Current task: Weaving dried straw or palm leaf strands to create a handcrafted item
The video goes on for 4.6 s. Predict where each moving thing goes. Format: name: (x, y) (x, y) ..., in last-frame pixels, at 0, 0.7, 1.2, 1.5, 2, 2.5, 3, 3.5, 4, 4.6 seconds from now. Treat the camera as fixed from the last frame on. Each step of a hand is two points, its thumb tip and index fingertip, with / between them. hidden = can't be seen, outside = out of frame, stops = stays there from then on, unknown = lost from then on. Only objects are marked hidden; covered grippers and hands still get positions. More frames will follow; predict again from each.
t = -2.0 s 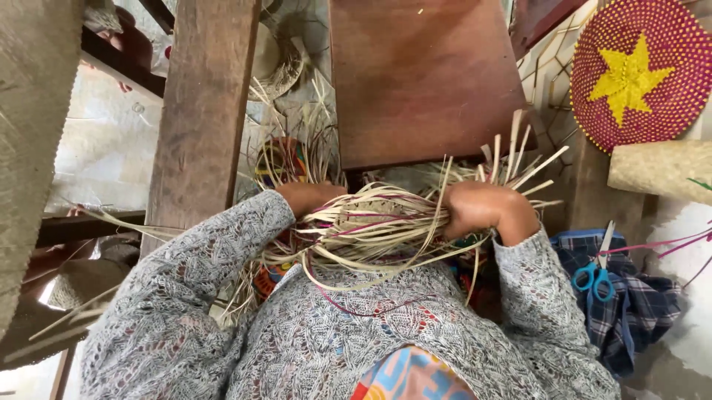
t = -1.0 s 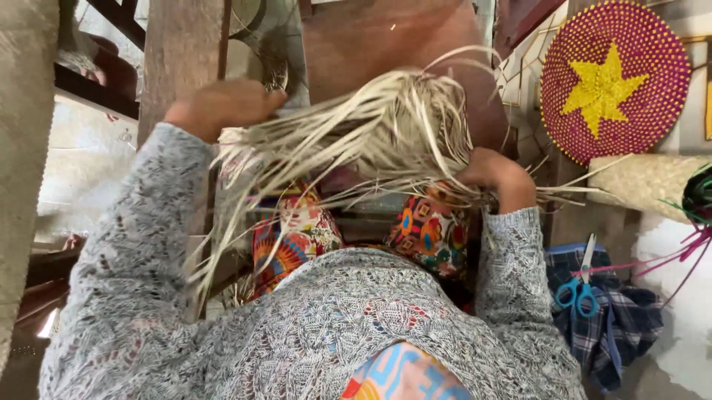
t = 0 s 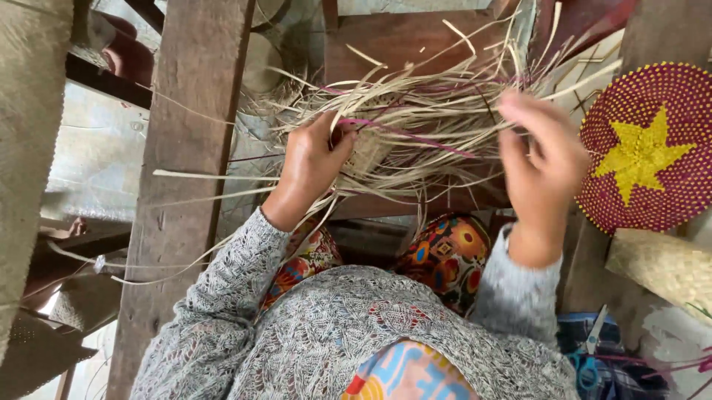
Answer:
left hand: (360, 141)/(347, 126) (239, 81)/(233, 96) (359, 197)/(378, 166) (336, 179)/(334, 173) (353, 175)/(350, 179) (359, 157)/(355, 154) (353, 151)/(341, 112) (340, 150)/(335, 118) (355, 280)/(364, 283) (334, 166)/(328, 163)
right hand: (475, 138)/(474, 114) (365, 211)/(382, 214) (363, 208)/(375, 206) (356, 210)/(373, 210) (374, 187)/(372, 174) (357, 152)/(353, 156) (339, 149)/(350, 153) (339, 159)/(330, 160) (349, 151)/(353, 150) (351, 157)/(359, 158)

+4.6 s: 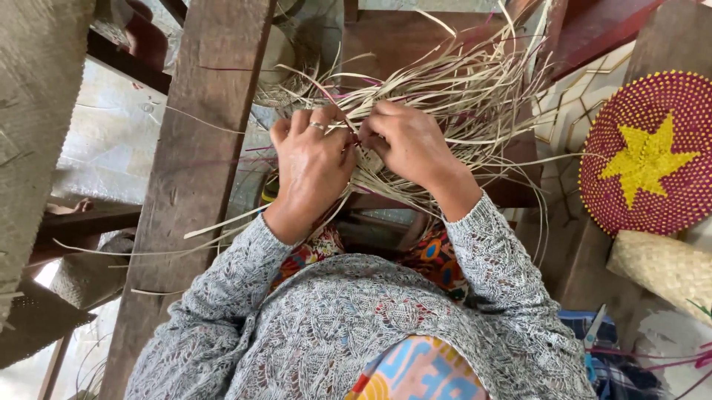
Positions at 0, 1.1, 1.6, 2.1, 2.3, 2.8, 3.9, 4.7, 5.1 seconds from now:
partly woven straw piece with loose strands: (384, 131) (386, 146) (403, 160) (406, 170) (405, 171) (404, 171) stops
left hand: (349, 150)/(343, 146) (351, 156)/(350, 164) (369, 182)/(374, 176) (374, 200)/(382, 194) (375, 202)/(385, 195) (377, 201)/(385, 196) (366, 201)/(370, 197) (361, 203)/(367, 204) (366, 204)/(369, 205)
right hand: (365, 142)/(372, 144) (419, 127)/(397, 104) (432, 143)/(428, 138) (430, 185)/(433, 137) (430, 191)/(436, 162) (394, 209)/(387, 215) (374, 252)/(377, 253) (387, 210)/(401, 173) (377, 198)/(378, 198)

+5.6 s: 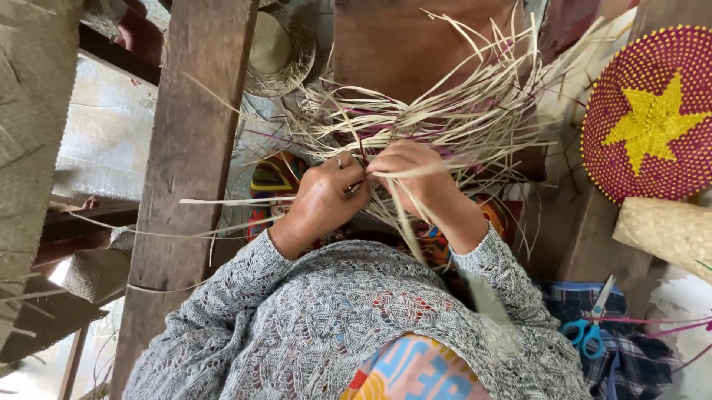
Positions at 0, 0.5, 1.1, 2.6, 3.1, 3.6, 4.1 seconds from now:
left hand: (369, 183)/(363, 186) (366, 172)/(371, 173) (365, 174)/(365, 173) (369, 172)/(365, 167) (365, 155)/(367, 151) (367, 155)/(368, 156) (372, 170)/(367, 165)
right hand: (370, 170)/(369, 173) (377, 191)/(376, 188) (368, 161)/(370, 158) (366, 149)/(375, 148) (379, 185)/(389, 180) (378, 160)/(386, 162) (369, 138)/(375, 144)

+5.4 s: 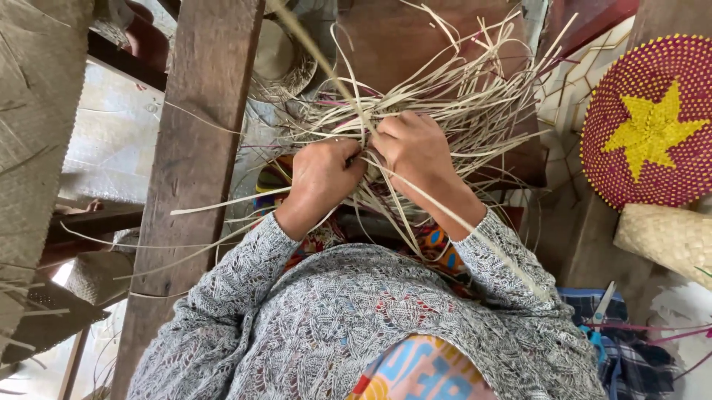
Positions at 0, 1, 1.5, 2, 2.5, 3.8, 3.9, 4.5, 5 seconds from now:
partly woven straw piece with loose strands: (392, 133) (375, 143) (372, 145) (380, 144) (376, 136) (382, 140) (379, 141) (375, 137) (396, 144)
left hand: (363, 164)/(354, 163) (339, 112)/(335, 113) (353, 160)/(333, 155) (366, 143)/(354, 151) (368, 131)/(351, 130) (340, 152)/(327, 101) (340, 150)/(324, 102) (323, 146)/(311, 102) (377, 199)/(379, 158)
right hand: (374, 146)/(382, 147) (349, 226)/(368, 231) (353, 221)/(362, 212) (398, 247)/(407, 214) (504, 233)/(508, 232) (574, 364)/(589, 361) outside (500, 326)/(506, 316) (573, 289)/(642, 281)

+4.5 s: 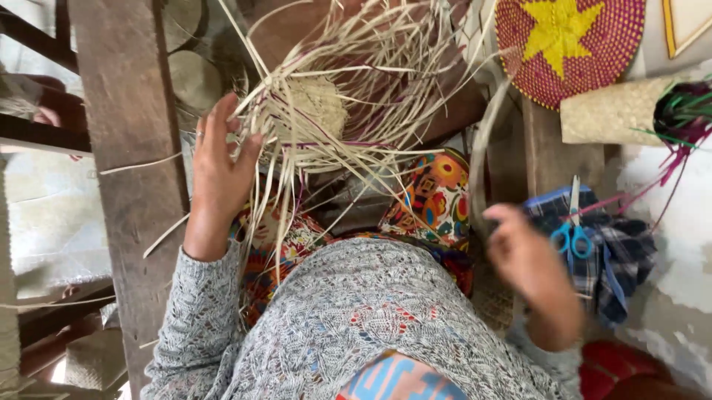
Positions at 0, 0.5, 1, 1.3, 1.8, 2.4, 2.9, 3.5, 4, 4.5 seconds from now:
partly woven straw piece with loose strands: (309, 111) (334, 113) (356, 135) (361, 151) (357, 138) (338, 141) (362, 138) (356, 111) (393, 77) (407, 70)
left hand: (262, 135)/(235, 96) (336, 172)/(323, 133) (355, 202)/(359, 160) (361, 214)/(374, 181) (360, 214)/(368, 177) (380, 225)/(377, 174) (317, 88)/(314, 92) (302, 93)/(309, 118) (304, 202)/(334, 173) (286, 157)/(294, 144)
right hand: (491, 250)/(492, 239) (531, 180)/(585, 148) (455, 106)/(454, 102) (383, 40)/(385, 46) outside (325, 163)/(295, 112) (378, 127)/(363, 98) (385, 138)/(361, 146) (448, 76)/(431, 80) (478, 81)/(450, 75)

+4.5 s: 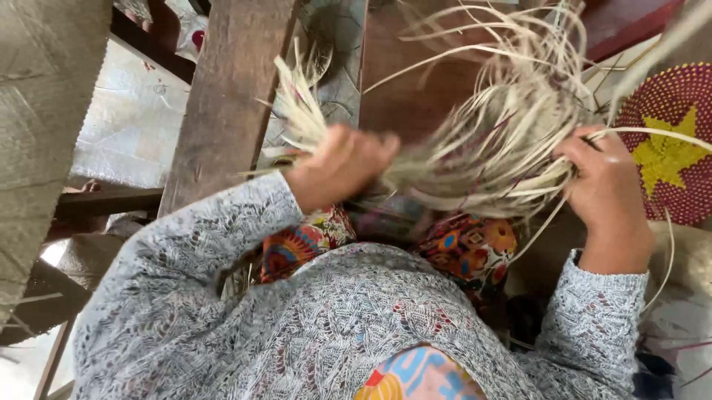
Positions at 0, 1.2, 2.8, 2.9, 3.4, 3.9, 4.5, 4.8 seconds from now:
partly woven straw piece with loose strands: (517, 133) (492, 118) (484, 135) (483, 135) (484, 126) (486, 134) (485, 156) (498, 147)
left hand: (363, 159)/(376, 152) (108, 143)/(109, 147) unknown
right hand: (577, 171)/(554, 155) (376, 158)/(368, 147) (337, 213)/(337, 209) (339, 206)/(338, 200) (335, 199)/(335, 195) (363, 198)/(362, 190) (360, 249)/(358, 229) (511, 277)/(511, 274)

